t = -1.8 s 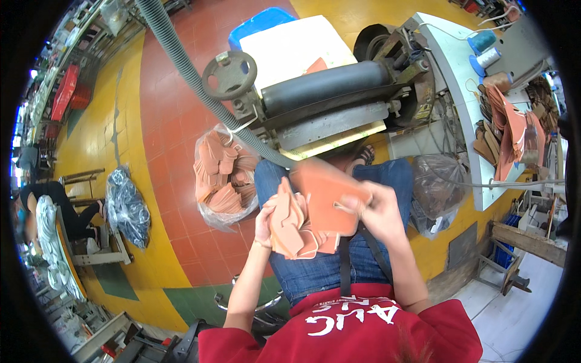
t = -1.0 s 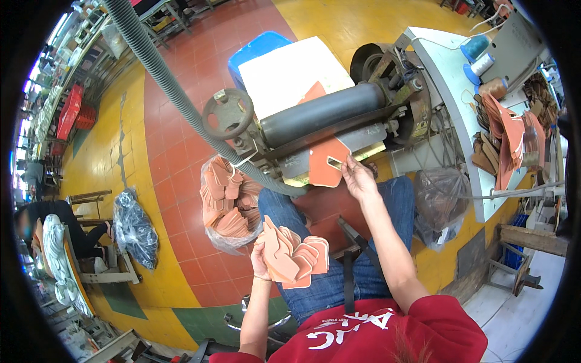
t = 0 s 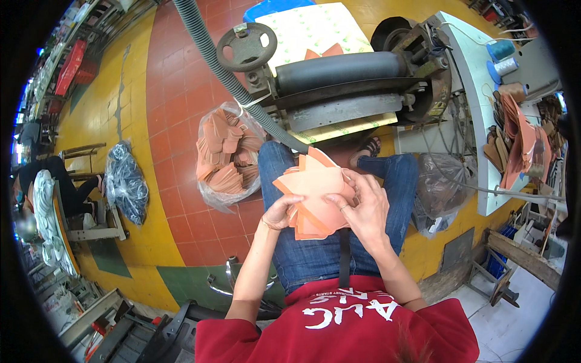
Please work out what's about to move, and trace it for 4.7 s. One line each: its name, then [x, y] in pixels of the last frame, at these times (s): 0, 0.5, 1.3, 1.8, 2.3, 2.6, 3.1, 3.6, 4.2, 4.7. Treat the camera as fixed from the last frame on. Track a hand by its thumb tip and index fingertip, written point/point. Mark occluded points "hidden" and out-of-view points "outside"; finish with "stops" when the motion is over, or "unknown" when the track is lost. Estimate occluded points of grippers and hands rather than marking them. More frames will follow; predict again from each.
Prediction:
stack of salmon leather pieces: [315, 195] [321, 201] [323, 206] [328, 199] [329, 205] [309, 206] [280, 209] [313, 200] [304, 207] [295, 209]
notched salmon leather piece: hidden hidden hidden [327, 203] [329, 212] [360, 159] [347, 100] hidden hidden hidden
notched salmon leather piece: hidden hidden hidden hidden hidden hidden [277, 200] [323, 194] [331, 153] [348, 108]
left hand: [301, 199]/[309, 181] [301, 216]/[316, 187] [287, 198]/[313, 183] [286, 186]/[317, 180] [304, 196]/[319, 186] [266, 195]/[286, 186] [241, 204]/[257, 192] [278, 192]/[297, 183] [284, 222]/[291, 192] [276, 224]/[283, 196]
right hand: [330, 198]/[347, 171] [337, 197]/[349, 189] [335, 229]/[340, 216] [338, 235]/[337, 222] [349, 205]/[357, 188] [372, 168]/[370, 159] [384, 120]/[380, 119] [348, 186]/[355, 166] [366, 150]/[367, 146] [377, 118]/[378, 114]

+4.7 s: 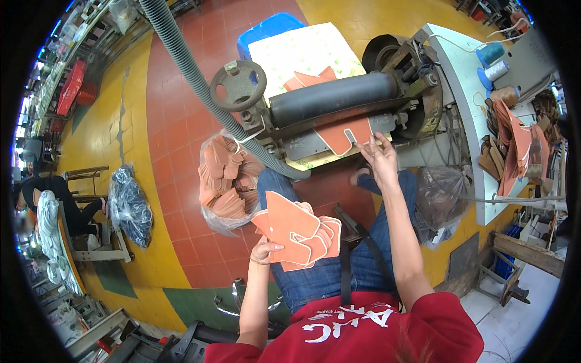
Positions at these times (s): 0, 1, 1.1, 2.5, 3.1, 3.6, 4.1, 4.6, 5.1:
stack of salmon leather pieces: [296, 233] [309, 226] [310, 224] [310, 221] [317, 219] [314, 213] [316, 212] [319, 222] [303, 226]
notched salmon leather piece: [290, 225] [306, 220] [310, 219] hidden hidden hidden hidden hidden hidden
left hand: [278, 248]/[284, 220] [290, 242]/[295, 216] [293, 240]/[297, 215] [280, 217]/[294, 204] [305, 228]/[312, 203] [285, 207]/[302, 192] [271, 210]/[301, 192] [293, 211]/[312, 203] [272, 211]/[283, 201]
right hand: [371, 139]/[373, 134] [347, 208]/[340, 202] [343, 211]/[340, 201] [347, 197]/[346, 190] [328, 206]/[338, 187] [336, 204]/[335, 194] [331, 220]/[324, 216] [332, 241]/[321, 239] [375, 165]/[370, 166]

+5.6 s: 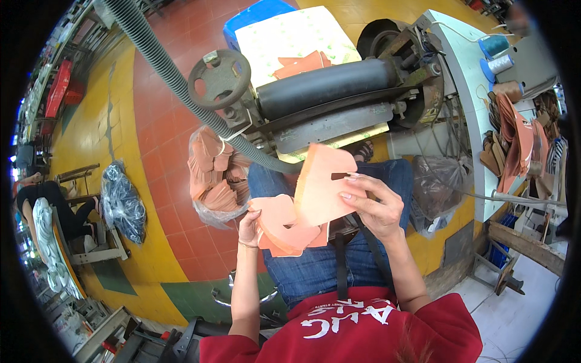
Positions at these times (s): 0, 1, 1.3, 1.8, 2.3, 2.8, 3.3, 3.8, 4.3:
stack of salmon leather pieces: [286, 227] [292, 228] [294, 229] [294, 230] [304, 228] [308, 213] [310, 212] [318, 207] [325, 207]
notched salmon leather piece: [325, 184] [325, 132] [322, 129] [327, 128] hidden hidden hidden hidden hidden
left hand: [254, 214]/[267, 201] [260, 214]/[271, 202] [262, 216]/[274, 202] [263, 217]/[273, 204] [273, 212]/[286, 203] [294, 214]/[299, 190] [300, 221]/[305, 202] [312, 217]/[315, 196] [316, 214]/[321, 196]
right hand: [349, 200]/[344, 193] [347, 144]/[343, 140] [346, 151]/[337, 150] [335, 145]/[330, 143] [342, 205]/[342, 190] [323, 206]/[337, 178] [331, 226]/[328, 201] [341, 216]/[337, 202] [340, 228]/[341, 205]

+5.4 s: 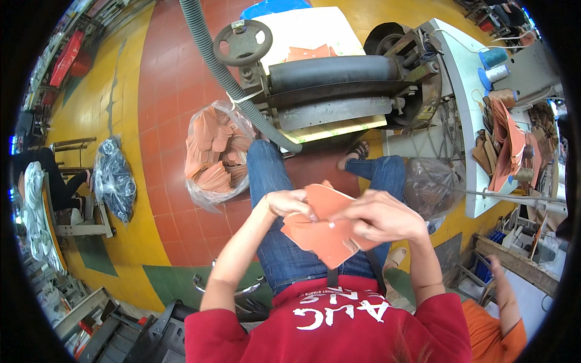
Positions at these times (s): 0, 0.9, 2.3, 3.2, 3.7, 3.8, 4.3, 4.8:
stack of salmon leather pieces: [327, 225] [321, 190] [298, 174] [292, 182] [289, 188] [289, 188] [298, 182] [300, 179]
notched salmon leather piece: hidden hidden [285, 190] [331, 129] [335, 111] hidden hidden hidden
left hand: [309, 214]/[327, 204] [285, 213]/[299, 184] [257, 186]/[281, 167] [277, 189]/[284, 176] [274, 197]/[280, 183] [275, 198]/[281, 183] [287, 197]/[292, 180] [294, 204]/[297, 181]
right hand: [362, 225]/[338, 218] [340, 190]/[352, 174] [320, 213]/[312, 203] [353, 131]/[353, 131] [362, 121]/[359, 120] [366, 126]/[362, 124] [326, 183]/[339, 161] [329, 182]/[343, 166]

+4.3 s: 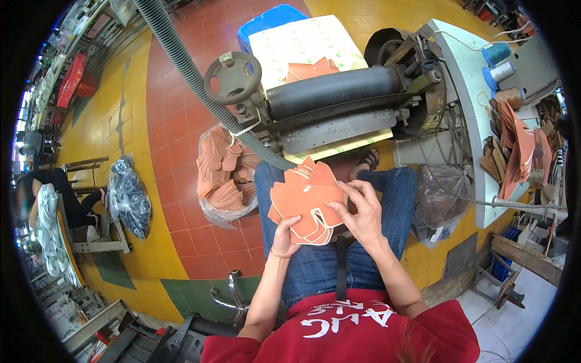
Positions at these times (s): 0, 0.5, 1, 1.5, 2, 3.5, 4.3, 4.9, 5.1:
stack of salmon leather pieces: [306, 201] [307, 199] [306, 196] [293, 212] [301, 209] [298, 211] [305, 201] [302, 207] [302, 208]
notched salmon leather piece: [309, 204] [310, 203] [308, 221] [337, 142] hidden hidden hidden hidden hidden
notched salmon leather piece: hidden hidden hidden [295, 216] [304, 212] [347, 119] hidden hidden hidden
notched salmon leather piece: hidden hidden hidden hidden hidden [306, 214] [316, 214] [334, 146] [344, 134]
left hand: [296, 217]/[301, 199] [302, 224]/[306, 200] [283, 214]/[296, 197] [281, 222]/[287, 208] [288, 223]/[294, 207] [284, 225]/[292, 208] [290, 216]/[299, 199] [288, 220]/[294, 202] [288, 220]/[294, 202]
right hand: [333, 204]/[345, 181] [335, 203]/[348, 187] [342, 228]/[333, 219] [356, 141]/[356, 136] [350, 190]/[360, 176] [366, 129]/[382, 123] [343, 204]/[347, 200] [354, 153]/[351, 152] [359, 142]/[355, 140]

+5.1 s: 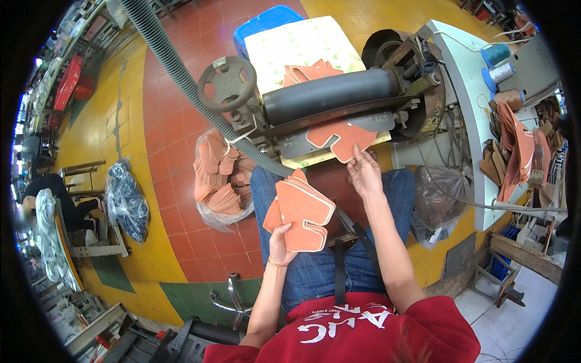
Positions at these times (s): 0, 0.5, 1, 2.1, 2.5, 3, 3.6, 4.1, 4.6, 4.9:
stack of salmon leather pieces: [300, 212] [305, 210] [313, 208] [320, 218] [329, 221] [323, 218] [276, 244] [280, 242] [290, 241] [295, 232]
notched salmon leather piece: hidden hidden hidden hidden [329, 221] [326, 217] [429, 200] [336, 146] [329, 122] hidden
left hand: [286, 225]/[291, 206] [292, 226]/[297, 207] [302, 225]/[305, 204] [309, 221]/[319, 210] [323, 241]/[325, 219] [317, 236]/[318, 218] [264, 259]/[270, 239] [269, 256]/[273, 238] [278, 255]/[283, 238] [282, 250]/[285, 228]
right hand: [357, 145]/[352, 143] [338, 211]/[342, 198] [326, 215]/[339, 198] [327, 228]/[331, 218] [346, 203]/[340, 200] [349, 213]/[341, 216] [437, 195]/[427, 194] [359, 148]/[353, 151] [371, 146]/[351, 149] [342, 182]/[328, 181]

